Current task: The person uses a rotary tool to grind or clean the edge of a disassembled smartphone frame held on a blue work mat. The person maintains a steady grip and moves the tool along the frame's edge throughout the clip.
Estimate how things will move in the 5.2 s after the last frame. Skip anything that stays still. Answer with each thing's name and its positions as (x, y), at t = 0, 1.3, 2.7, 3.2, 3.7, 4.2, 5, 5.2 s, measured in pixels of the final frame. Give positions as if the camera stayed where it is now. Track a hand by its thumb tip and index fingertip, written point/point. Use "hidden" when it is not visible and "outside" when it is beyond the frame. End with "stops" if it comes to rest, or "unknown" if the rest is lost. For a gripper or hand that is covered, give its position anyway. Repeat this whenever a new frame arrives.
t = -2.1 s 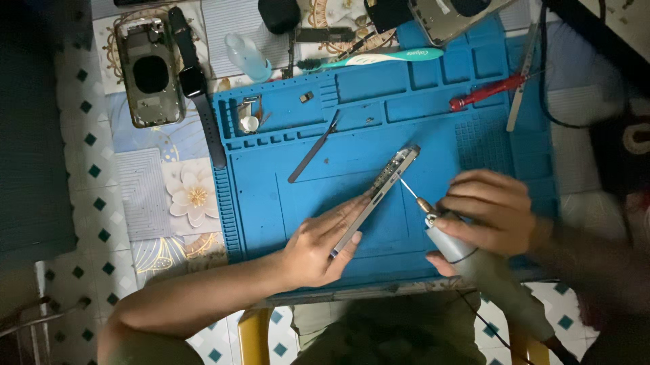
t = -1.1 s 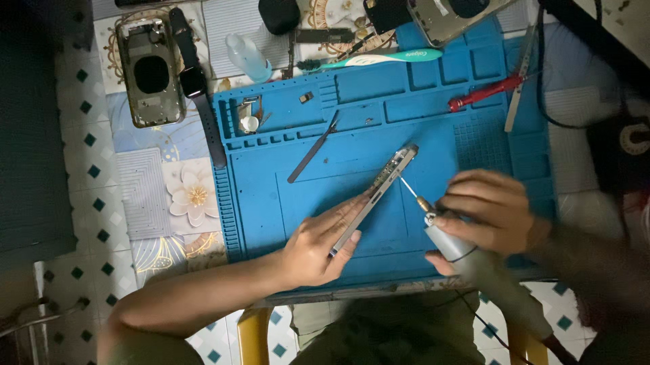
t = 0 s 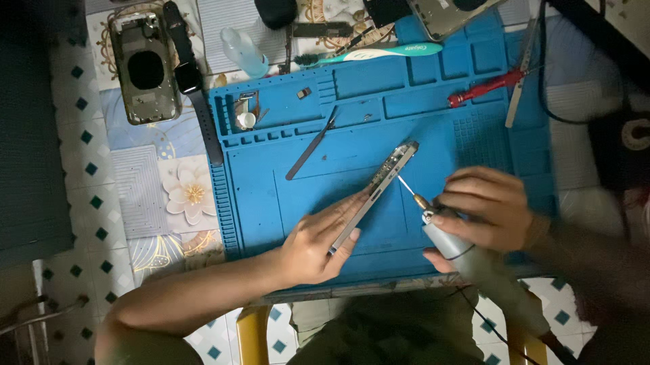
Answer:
grey corded rotary tool: (478, 265) (475, 273) stops
right hand: (423, 255)/(435, 220) (425, 253)/(425, 239) stops

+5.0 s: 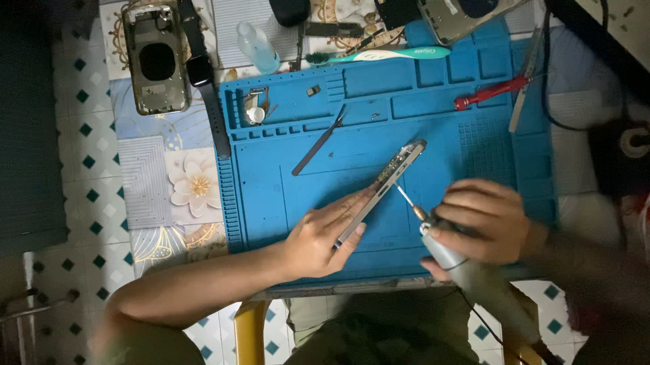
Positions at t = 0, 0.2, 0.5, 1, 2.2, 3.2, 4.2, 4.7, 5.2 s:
grey corded rotary tool: (473, 277) (475, 273) (473, 277) (473, 277) (476, 278) (475, 279) (474, 279) (460, 308) (460, 304)
right hand: (429, 260)/(430, 239) (430, 256)/(431, 236) (429, 260)/(430, 239) (428, 261)/(430, 241) (429, 263)/(435, 239) (432, 249)/(429, 241) (429, 257)/(429, 244) (411, 297)/(416, 270) (406, 286)/(416, 264)

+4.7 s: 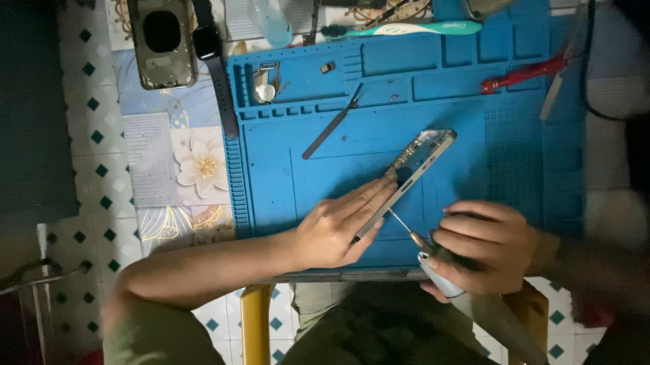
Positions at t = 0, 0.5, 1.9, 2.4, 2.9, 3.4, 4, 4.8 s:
right hand: (422, 289)/(430, 263) (418, 277)/(431, 257) (428, 285)/(439, 250) (425, 282)/(438, 247) (426, 285)/(437, 251) (428, 262)/(434, 249) (426, 292)/(433, 258) (421, 291)/(432, 258)

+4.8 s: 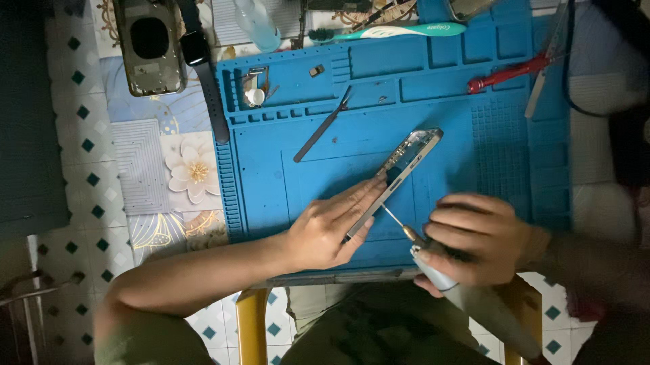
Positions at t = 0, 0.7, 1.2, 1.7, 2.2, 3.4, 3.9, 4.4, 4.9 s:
grey corded rotary tool: (469, 296) (472, 290) (472, 289) (472, 291) (471, 290) (475, 289) (477, 287) (471, 284) (479, 287)
right hand: (415, 290)/(423, 256) (426, 254)/(430, 249) (427, 288)/(432, 252) (417, 284)/(427, 250) (424, 289)/(431, 253) (423, 283)/(431, 249) (423, 284)/(430, 247) (423, 286)/(423, 244) (425, 287)/(436, 249)

